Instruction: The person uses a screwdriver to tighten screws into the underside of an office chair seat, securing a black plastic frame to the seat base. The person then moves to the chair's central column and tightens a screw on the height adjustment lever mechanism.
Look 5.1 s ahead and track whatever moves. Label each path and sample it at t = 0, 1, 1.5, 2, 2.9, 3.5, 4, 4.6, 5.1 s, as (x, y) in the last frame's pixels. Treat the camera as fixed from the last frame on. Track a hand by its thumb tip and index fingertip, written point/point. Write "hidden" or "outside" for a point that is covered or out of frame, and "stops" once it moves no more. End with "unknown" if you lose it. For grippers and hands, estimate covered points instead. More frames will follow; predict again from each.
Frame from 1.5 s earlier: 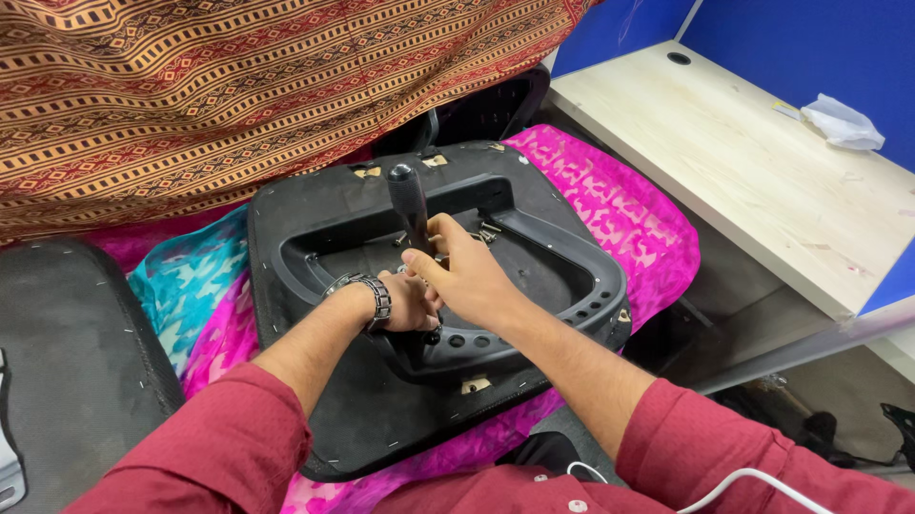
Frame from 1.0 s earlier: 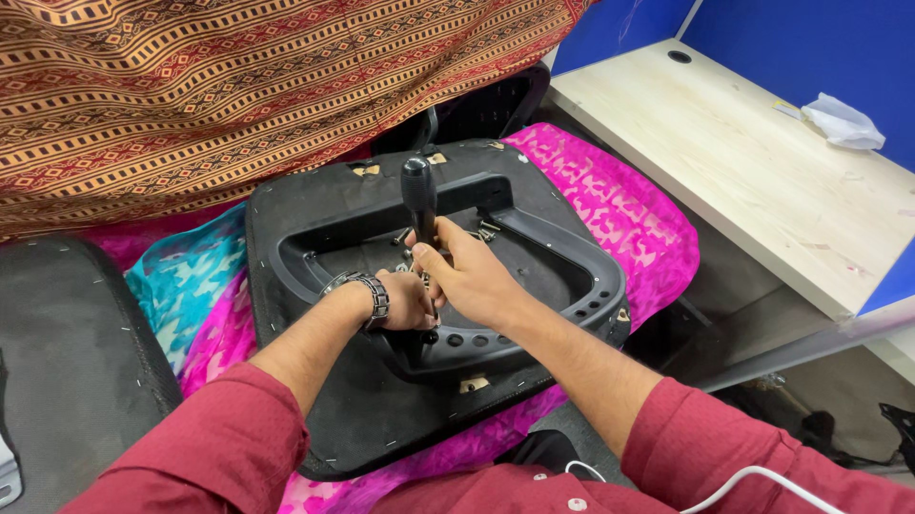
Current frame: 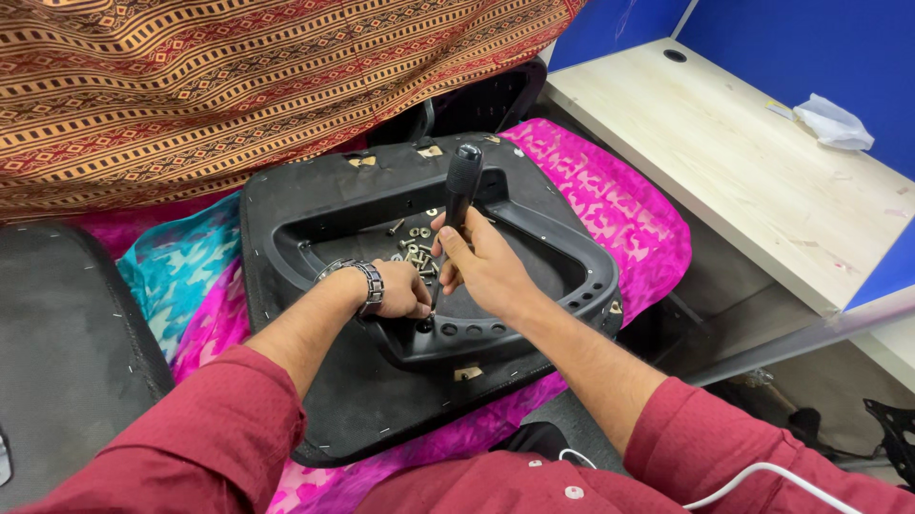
black-handled screwdriver: (456, 208) (441, 221) (417, 241) (413, 249) (433, 253) (450, 246) (445, 239) (463, 244) (458, 248)
right hand: (444, 232)/(436, 228) (425, 254)/(417, 227) (415, 275)/(404, 258) (409, 288)/(410, 263) (419, 292)/(425, 258) (426, 280)/(425, 257) (437, 272)/(428, 249) (433, 277)/(449, 261) (439, 277)/(437, 257)

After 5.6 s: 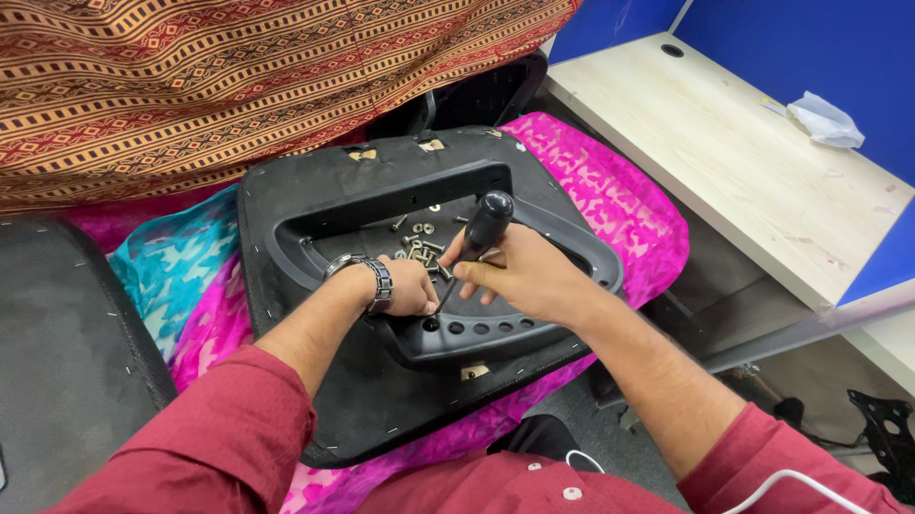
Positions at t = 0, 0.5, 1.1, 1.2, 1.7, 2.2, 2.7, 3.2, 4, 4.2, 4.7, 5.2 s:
black-handled screwdriver: (475, 244) (471, 236) (472, 235) (476, 237) (487, 234) (463, 237) (460, 238) (451, 246) (464, 234) (464, 231) (456, 247) (462, 246)
right hand: (451, 274)/(445, 264) (443, 269)/(460, 254) (440, 262)/(454, 256) (442, 263)/(458, 258) (451, 256)/(465, 252) (437, 274)/(438, 251) (443, 279)/(436, 249) (437, 288)/(451, 261) (436, 274)/(453, 258) (435, 266)/(455, 254) (438, 287)/(437, 257) (434, 284)/(438, 256)

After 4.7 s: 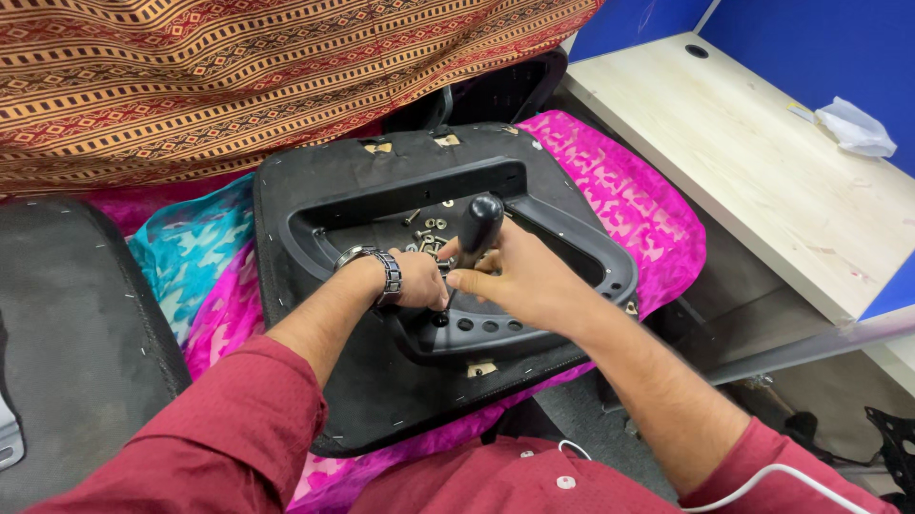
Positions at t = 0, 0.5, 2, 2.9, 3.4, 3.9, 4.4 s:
black-handled screwdriver: (473, 243) (479, 242) (455, 242) (490, 239) (596, 215) (548, 248) (485, 276)
left hand: (441, 306)/(436, 304) (438, 312)/(440, 309) (442, 312)/(438, 309) (445, 310)/(447, 306) (435, 298)/(437, 297) (432, 281)/(435, 282) (404, 257)/(408, 256)
right hand: (453, 282)/(453, 252) (449, 279)/(454, 251) (435, 276)/(450, 249) (457, 281)/(479, 257) (566, 217)/(570, 216) (534, 264)/(546, 273) (475, 293)/(482, 291)

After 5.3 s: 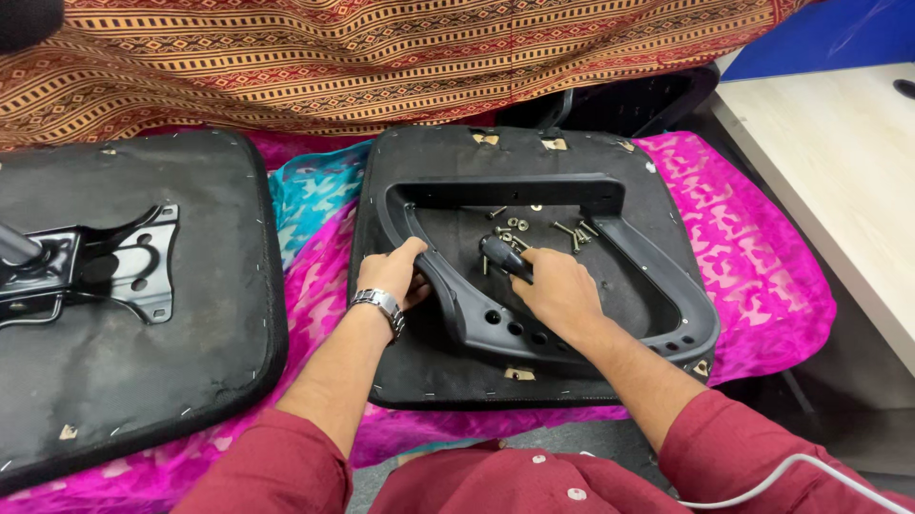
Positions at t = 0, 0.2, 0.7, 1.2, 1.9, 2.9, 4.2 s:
black-handled screwdriver: (516, 266) (514, 267) (522, 262) (479, 249) (465, 248) (475, 245) (483, 188)
black plastic armrest frame: (535, 348) (541, 354) (549, 359) stops
left hand: (425, 239)/(423, 255) (427, 249)/(424, 261) (434, 249)/(435, 258) (421, 222)/(439, 268) stops
right hand: (514, 280)/(522, 265) (514, 282)/(521, 267) (504, 273)/(518, 270) (457, 258)/(472, 271) (446, 261)/(462, 273) (456, 246)/(464, 261) (458, 190)/(465, 193)

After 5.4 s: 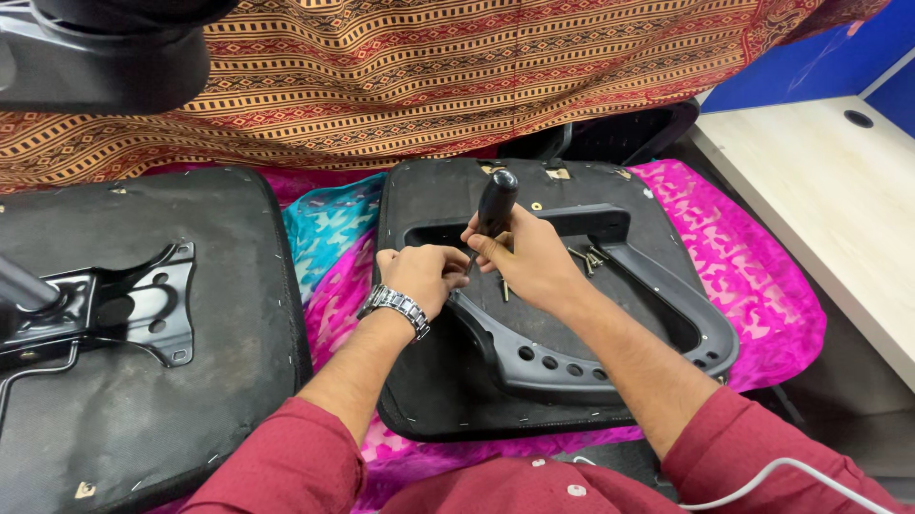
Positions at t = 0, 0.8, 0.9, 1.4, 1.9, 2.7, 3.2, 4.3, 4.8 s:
left hand: (464, 280)/(465, 269) (461, 279)/(462, 275) (460, 279)/(459, 275) (462, 280)/(461, 275) (464, 279)/(461, 278) (481, 276)/(475, 270) (482, 272)/(475, 270) stops
right hand: (472, 239)/(477, 230) (463, 242)/(466, 231) (464, 241)/(467, 230) (464, 240)/(467, 231) (464, 243)/(464, 215) (475, 262)/(473, 232) (482, 262)/(481, 247) (468, 260)/(466, 228) (469, 261)/(469, 239)

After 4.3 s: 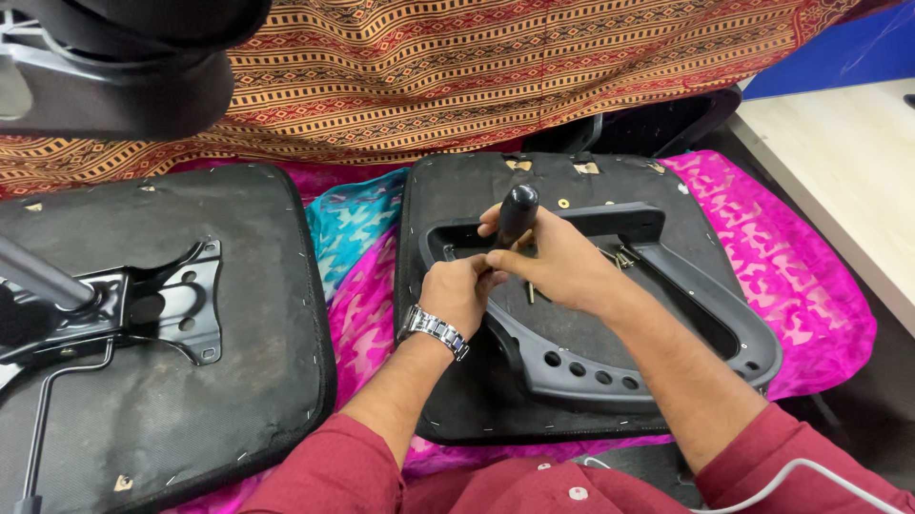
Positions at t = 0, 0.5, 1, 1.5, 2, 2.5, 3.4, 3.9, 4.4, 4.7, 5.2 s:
black-handled screwdriver: (508, 233) (505, 231) (505, 235) (503, 236) (510, 241) (499, 238) (509, 235) (505, 236) (505, 237) (503, 229) (490, 238)
right hand: (491, 262)/(489, 229) (492, 263)/(492, 240) (490, 263)/(494, 245) (487, 267)/(501, 247) (484, 266)/(514, 249) (478, 267)/(501, 247) (490, 267)/(510, 245) (482, 265)/(506, 245) (485, 265)/(506, 249) (485, 258)/(502, 234) (473, 263)/(491, 239)

